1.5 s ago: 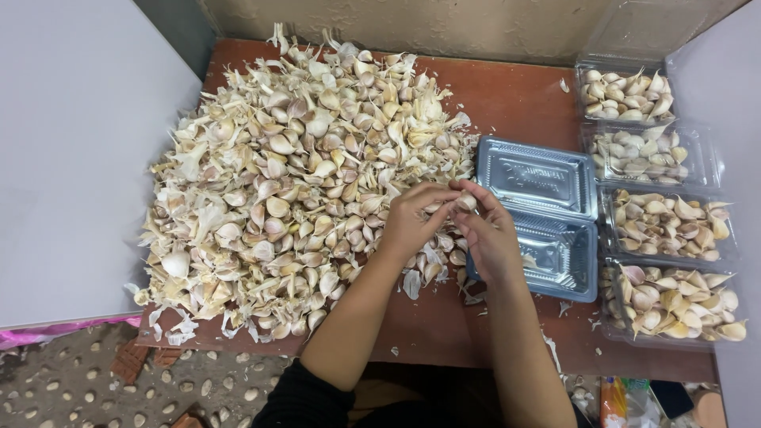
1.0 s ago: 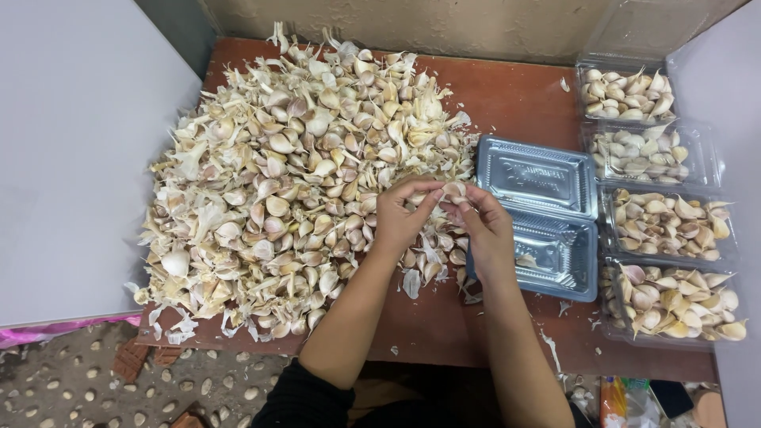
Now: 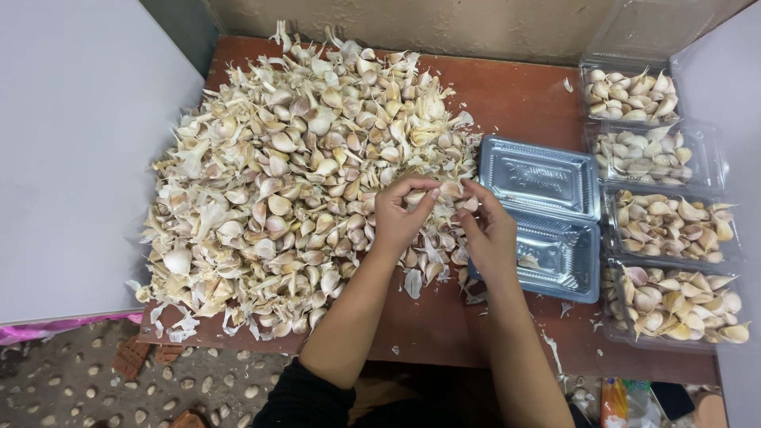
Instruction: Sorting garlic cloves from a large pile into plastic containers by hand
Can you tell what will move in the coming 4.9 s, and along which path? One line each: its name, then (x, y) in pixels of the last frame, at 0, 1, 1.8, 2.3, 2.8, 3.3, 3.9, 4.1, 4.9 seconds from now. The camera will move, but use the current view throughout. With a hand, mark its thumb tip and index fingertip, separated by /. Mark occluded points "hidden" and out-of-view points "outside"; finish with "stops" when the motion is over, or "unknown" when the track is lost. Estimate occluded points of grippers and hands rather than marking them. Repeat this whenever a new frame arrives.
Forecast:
pale garlic clove: (451, 190) (459, 199) (456, 196) (461, 203) (508, 242) hidden hidden hidden hidden
slender garlic clove: hidden hidden hidden hidden (444, 204) (456, 207) (476, 214) (500, 210) hidden
left hand: (439, 190)/(440, 185) (448, 200)/(448, 193) (447, 199)/(445, 194) (451, 207)/(452, 201) (450, 212)/(468, 195) (465, 215)/(465, 197) (466, 217)/(469, 213) (460, 207)/(455, 207) (409, 180)/(413, 168)
right hand: (464, 211)/(465, 181) (482, 195)/(475, 201) (475, 195)/(472, 201) (476, 197)/(452, 198) (525, 198)/(509, 202) (511, 209)/(509, 195) (476, 220)/(476, 201) (503, 216)/(509, 201) (454, 255)/(447, 251)

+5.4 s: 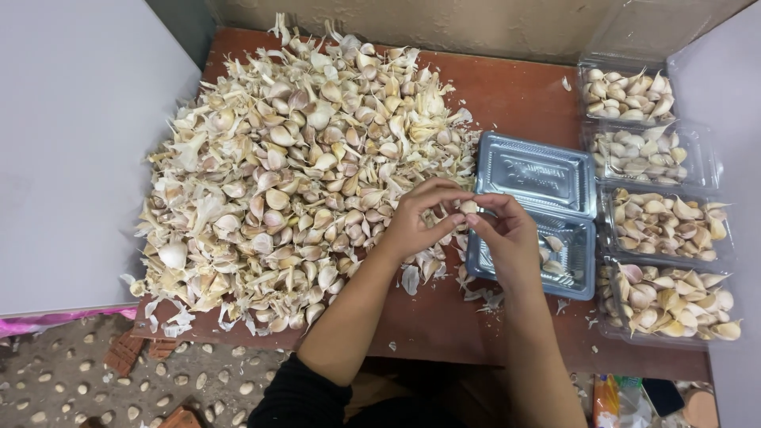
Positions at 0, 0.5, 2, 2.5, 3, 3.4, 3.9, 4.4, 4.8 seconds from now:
white garlic clove: hidden hidden hidden hidden (458, 211) (455, 204) (456, 204) (528, 232) hidden
left hand: (463, 214)/(470, 194) (464, 217)/(463, 194) (442, 190)/(451, 182) (437, 188)/(450, 185) (463, 214)/(467, 198) (459, 205)/(456, 190) (452, 197)/(449, 192) (435, 182)/(442, 191) (430, 181)/(442, 184)
right hand: (468, 218)/(478, 201) (470, 217)/(475, 206) (448, 245)/(441, 229) (446, 238)/(440, 229) (453, 218)/(469, 205) (460, 212)/(464, 204) (457, 215)/(465, 192) (511, 219)/(519, 206) (442, 231)/(435, 218)

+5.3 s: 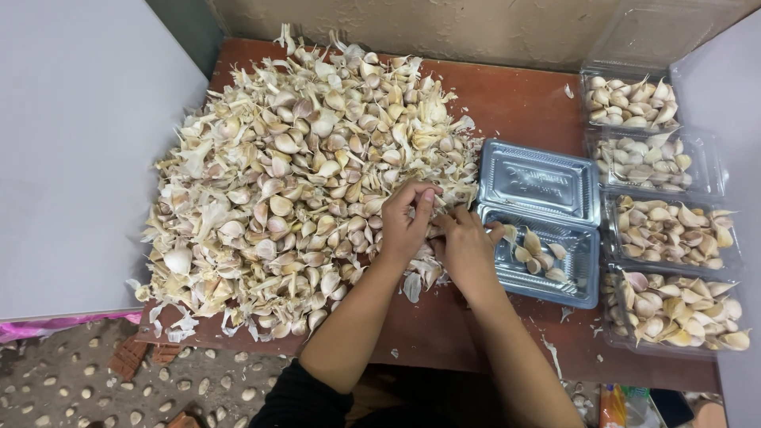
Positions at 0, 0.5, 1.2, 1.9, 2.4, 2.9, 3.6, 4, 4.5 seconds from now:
small garlic clove: hidden hidden (456, 220) (483, 226) (496, 241) stops
few pinkish garlic cloves: hidden hidden hidden hidden hidden hidden (431, 240) (454, 216) (462, 217)
left hand: (429, 188)/(440, 193) (428, 189)/(439, 193) (451, 205)/(457, 199) (462, 218)/(462, 214) (439, 195)/(444, 194) (427, 189)/(439, 188) (428, 188)/(440, 189) (449, 208)/(458, 199) (465, 224)/(468, 208)
right hand: (441, 246)/(439, 228) (455, 248)/(451, 241) (451, 229)/(454, 219) (484, 228)/(486, 217) (510, 230)/(519, 222) (418, 265)/(419, 223) (428, 245)/(423, 230) (435, 223)/(435, 205) (471, 231)/(463, 193)

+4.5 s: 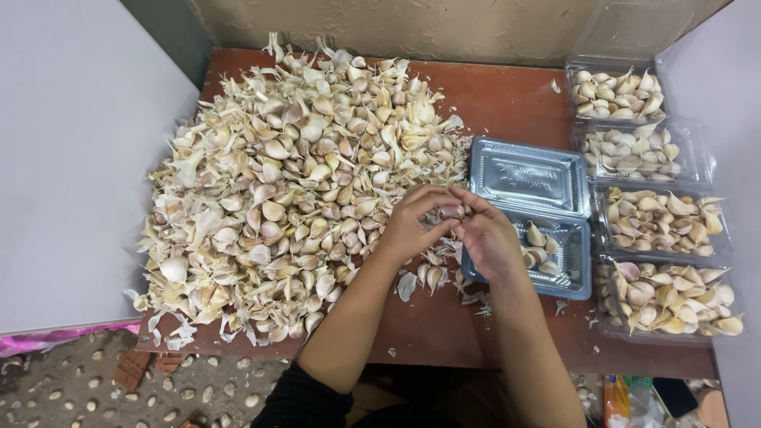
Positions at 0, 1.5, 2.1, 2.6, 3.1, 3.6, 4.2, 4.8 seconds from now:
few pinkish garlic cloves: (452, 213) (460, 210) (466, 220) (510, 234) (539, 240) (531, 246) (522, 243) hidden
left hand: (455, 220)/(457, 203) (446, 207)/(451, 206) (453, 215)/(454, 211) (449, 212)/(453, 210) (447, 210)/(451, 209) (446, 210)/(450, 209) (448, 212)/(452, 211) (452, 215)/(457, 213)
right hand: (461, 226)/(452, 189) (460, 213)/(458, 195) (467, 219)/(465, 204) (510, 232)/(515, 225) (560, 219)/(525, 232) (535, 230)/(516, 217) (518, 262)/(523, 210) (530, 254)/(534, 223)

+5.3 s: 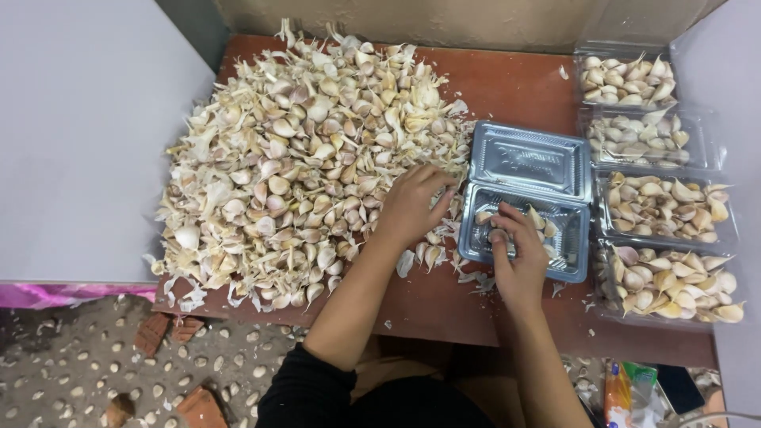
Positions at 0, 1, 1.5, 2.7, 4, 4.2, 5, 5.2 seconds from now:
handful of garlic cloves: hidden (389, 214) (389, 215) (433, 203) (514, 219) (523, 230) (521, 227) (527, 216)
left hand: (451, 193)/(455, 185) (387, 234)/(384, 196) (388, 235)/(381, 192) (409, 238)/(406, 208) (460, 231)/(462, 228) stops
right hand: (497, 234)/(493, 217) (390, 224)/(385, 188) (389, 221)/(390, 204) (440, 190)/(439, 185) (521, 196)/(508, 186) (529, 202)/(512, 196) (546, 199)/(528, 203) (552, 196)/(535, 200)

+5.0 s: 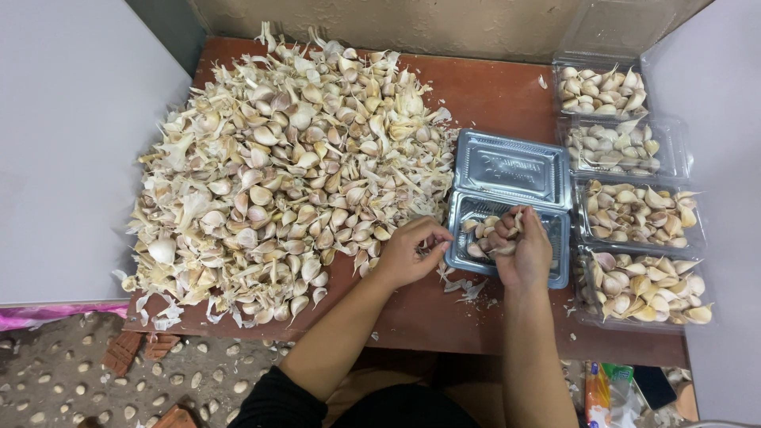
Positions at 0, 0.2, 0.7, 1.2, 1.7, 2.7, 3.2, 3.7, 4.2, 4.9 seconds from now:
handful of garlic cloves: (508, 235) (513, 225) (503, 223) (518, 223) (505, 214) hidden hidden hidden hidden hidden
small bunch of garlic cloves: hidden hidden hidden hidden hidden hidden (374, 218) (427, 208) (429, 217) (427, 221)
left hand: (446, 242)/(449, 239) (447, 242)/(451, 238) (446, 240)/(449, 237) (443, 239)/(447, 237) (440, 237)/(444, 236) (335, 205)/(359, 201) (329, 203)/(355, 202) (362, 201)/(377, 202) (414, 216)/(412, 193) (432, 230)/(429, 213)
right hand: (532, 208)/(514, 212) (537, 205)/(521, 208) (524, 203)/(506, 208) (543, 205)/(516, 218) (521, 200)/(506, 207) (371, 269)/(366, 227) (378, 229)/(365, 216) (416, 195)/(411, 192) (437, 198)/(428, 189) (437, 197)/(429, 189)

